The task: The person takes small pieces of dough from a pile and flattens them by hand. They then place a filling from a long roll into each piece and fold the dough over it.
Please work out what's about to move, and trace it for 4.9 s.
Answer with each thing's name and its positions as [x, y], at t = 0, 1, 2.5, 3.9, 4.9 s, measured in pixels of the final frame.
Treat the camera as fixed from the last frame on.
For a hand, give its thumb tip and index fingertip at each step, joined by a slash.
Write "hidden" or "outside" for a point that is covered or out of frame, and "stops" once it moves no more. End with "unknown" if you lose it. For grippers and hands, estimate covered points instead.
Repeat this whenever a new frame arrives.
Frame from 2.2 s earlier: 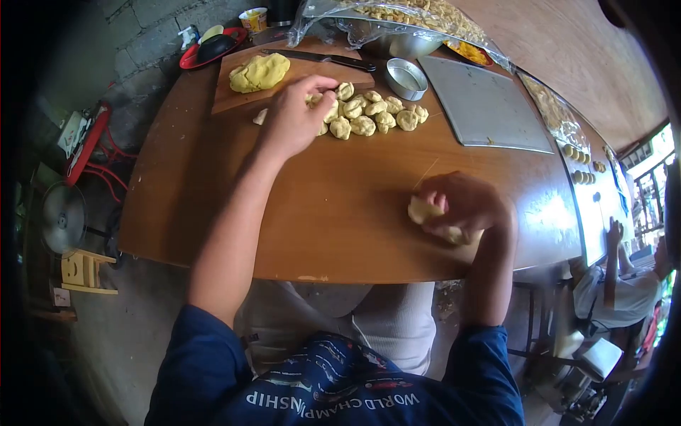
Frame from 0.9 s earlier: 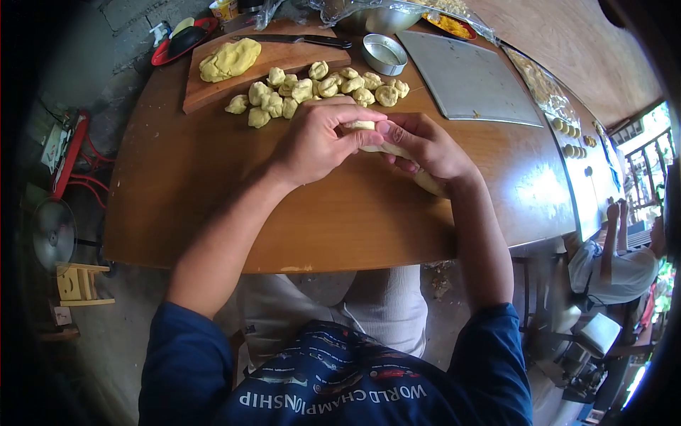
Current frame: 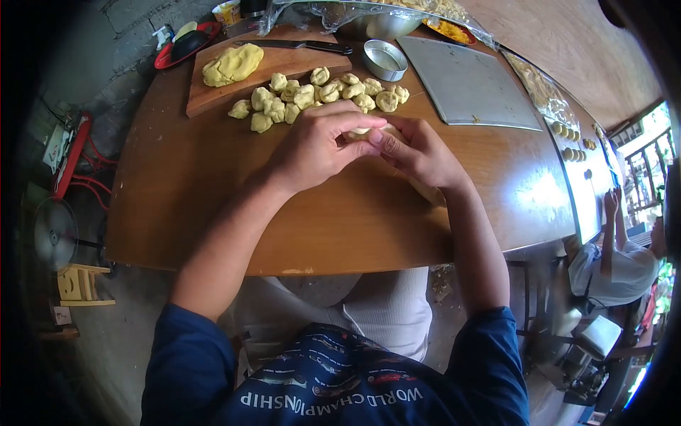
long dough roll: [410, 165] hidden [456, 177] [431, 171] [431, 175]
small dough piece: hidden [335, 96] [354, 109] [367, 156] [323, 94]
left hand: [373, 146]/[384, 122] [340, 101]/[351, 78] [356, 114]/[356, 110] [392, 165]/[392, 151] [330, 94]/[331, 92]
right hand: [372, 135]/[365, 139] [424, 148]/[440, 155] [358, 124]/[359, 100] [396, 166]/[389, 155] [396, 147]/[398, 150]

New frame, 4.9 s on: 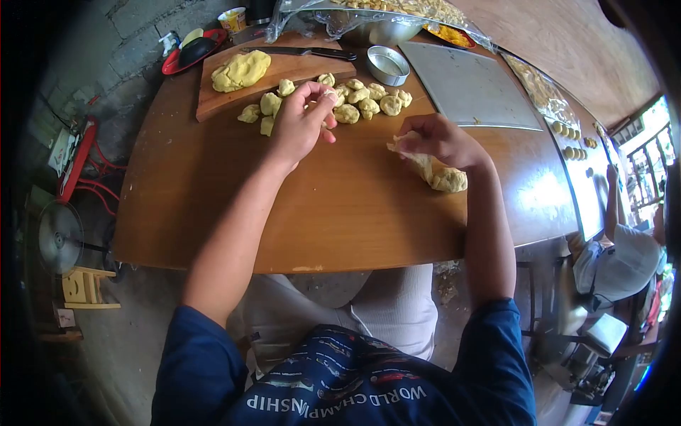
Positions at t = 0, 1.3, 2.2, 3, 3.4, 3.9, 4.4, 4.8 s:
long dough roll: [434, 173] [423, 171] [423, 171] [422, 172] [424, 173] [423, 166] [407, 159] [397, 146]
small dough piece: [331, 98] [360, 135] [300, 75] [275, 78] [282, 78] [289, 89] stops
left hand: [337, 98]/[338, 97] [359, 118]/[361, 120] [295, 74]/[300, 79] [271, 64]/[293, 73] [289, 80]/[283, 68] [301, 77]/[297, 68] [390, 151]/[392, 130] [384, 134]/[387, 119]
right hand: [401, 148]/[402, 151] [388, 159]/[392, 154] [388, 156]/[396, 153] [388, 157]/[394, 153] [389, 158]/[395, 154] [412, 169]/[415, 152] [388, 142]/[381, 148] [389, 125]/[383, 150]

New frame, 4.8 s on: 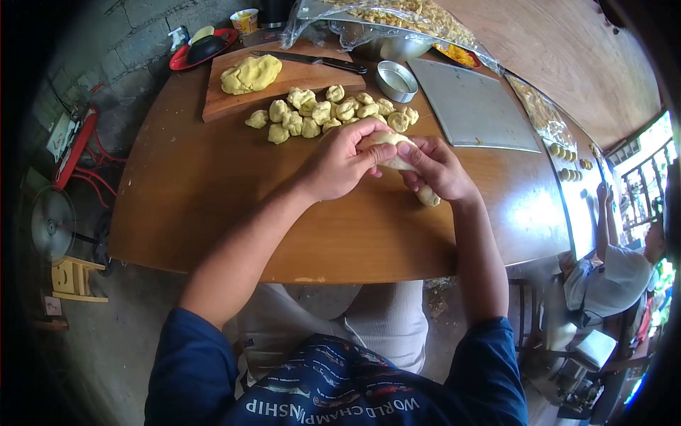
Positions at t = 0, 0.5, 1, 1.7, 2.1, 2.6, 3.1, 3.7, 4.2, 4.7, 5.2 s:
long dough roll: [406, 165] [408, 178] [450, 195] [474, 193] [474, 193] [474, 193] [474, 193] [474, 193] [449, 189] [413, 157] [396, 141]
small dough piece: hidden hidden [359, 115] [378, 128] [395, 132] [375, 138] [389, 132] [378, 132] [374, 158] [372, 145] [353, 132]
left hand: [396, 152]/[398, 138] [407, 171]/[400, 143] [376, 111]/[367, 108] [383, 133]/[386, 123] [386, 126]/[400, 146] [388, 144]/[384, 131] [383, 132]/[385, 134] [388, 145]/[390, 130] [387, 139]/[387, 143] [405, 152]/[404, 132] [380, 129]/[385, 133]
right hand: [401, 144]/[393, 167] [395, 146]/[386, 170] [470, 167]/[456, 190] [367, 160]/[378, 114] [399, 141]/[395, 121] [385, 137]/[382, 132] [391, 135]/[388, 124] [395, 134]/[394, 128] [441, 196]/[445, 181] [393, 158]/[400, 140] [385, 147]/[383, 133]

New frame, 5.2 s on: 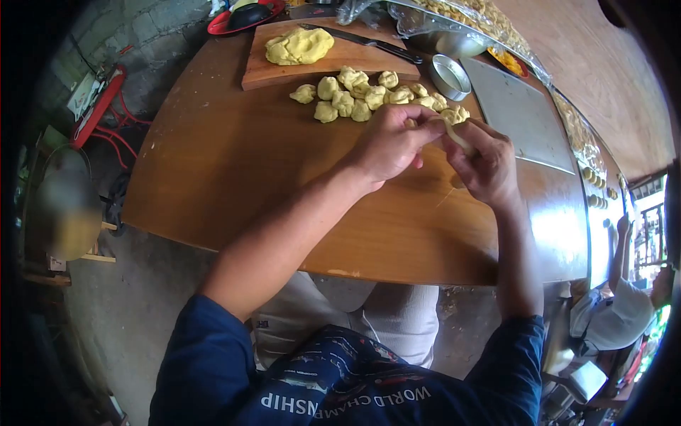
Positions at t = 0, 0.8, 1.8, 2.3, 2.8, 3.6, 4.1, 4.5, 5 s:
long dough roll: [463, 144] [502, 222] [502, 222] [502, 222] [502, 222] [502, 222] [502, 222] [490, 191] [468, 170]
small dough piece: [415, 125] [427, 130] [423, 131] [437, 132] [447, 134] [433, 133] [407, 100] [387, 77] [387, 77]
left hand: [445, 127]/[447, 132] [435, 135]/[447, 119] [436, 134]/[440, 124] [443, 126]/[445, 135] [452, 137]/[446, 135] [439, 131]/[438, 125] [376, 87]/[373, 74] [458, 183]/[469, 123] [457, 157]/[463, 142]
right hand: [447, 147]/[447, 132] [449, 157]/[449, 135] [436, 156]/[448, 118] [443, 147]/[445, 124] [452, 135]/[449, 131] [446, 141]/[442, 124] [475, 187]/[473, 164] [473, 185]/[476, 178] [453, 160]/[438, 164]

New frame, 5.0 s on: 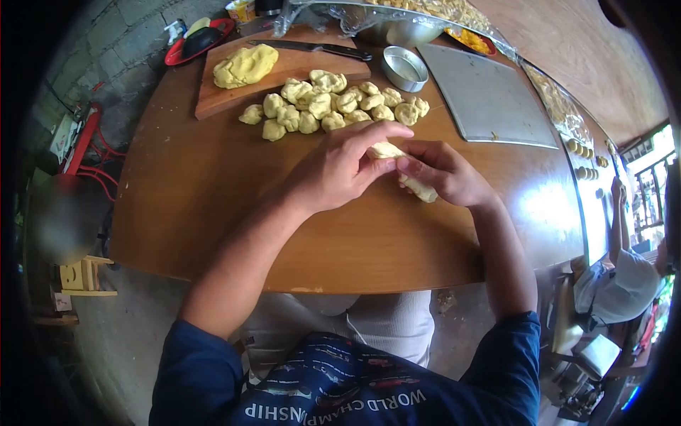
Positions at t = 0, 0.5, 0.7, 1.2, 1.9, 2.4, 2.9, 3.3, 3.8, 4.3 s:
long dough roll: [406, 173] [426, 195] [445, 203] [445, 203] [445, 203] [439, 192] [410, 170] [409, 156] [410, 165] [416, 166]
small dough piece: hidden [342, 99] [385, 125] [399, 131] [348, 95] [360, 76] stops
left hand: [401, 157]/[406, 140] [360, 110]/[364, 106] [379, 127]/[395, 117] [396, 141]/[396, 128] [356, 108]/[345, 82] [371, 132]/[370, 102] [406, 171]/[411, 158] [399, 138]/[402, 146] [410, 176]/[421, 143] [409, 170]/[409, 148]
right hand: [398, 161]/[388, 166] [413, 205]/[422, 196] [418, 171]/[432, 165] [405, 154]/[414, 142] [406, 146]/[402, 139] [440, 203]/[438, 172] [404, 165]/[392, 168] [414, 150]/[397, 158] [406, 161]/[400, 174] [417, 153]/[403, 174]

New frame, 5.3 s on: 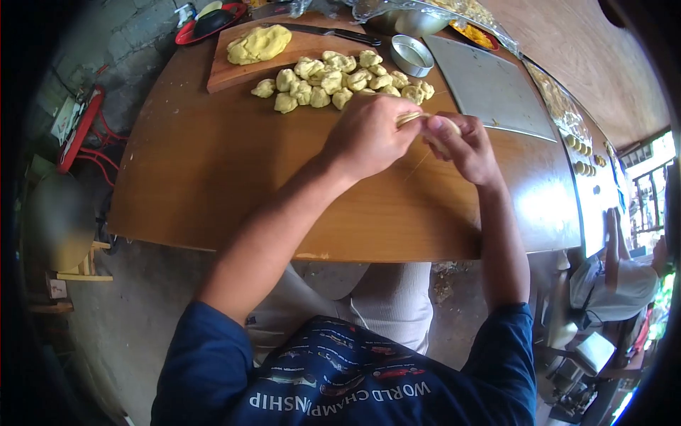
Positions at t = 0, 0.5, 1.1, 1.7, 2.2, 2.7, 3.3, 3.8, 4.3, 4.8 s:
long dough roll: [445, 128] [441, 175] [441, 175] [441, 175] [423, 140] [410, 133] [421, 120] [418, 119] [430, 118] [424, 165]
small dough piece: [406, 117] [399, 91] [402, 103] [402, 108] [389, 121] [380, 116] [391, 119] [383, 108] [384, 115] [383, 103]
left hand: [422, 120]/[417, 114] [401, 95]/[410, 88] [403, 92]/[406, 100] [402, 96]/[405, 98] [416, 130]/[411, 127] [401, 123]/[399, 122] [404, 109]/[404, 112] [409, 111]/[402, 112] [399, 101]/[400, 107] [387, 97]/[401, 88]
right hand: [431, 120]/[423, 141] [428, 134]/[425, 137] [412, 116]/[417, 102] [428, 167]/[424, 137] [420, 155]/[421, 131] [406, 145]/[409, 125] [417, 132]/[421, 116] [402, 126]/[414, 113] [414, 120]/[425, 109] [412, 150]/[423, 146]

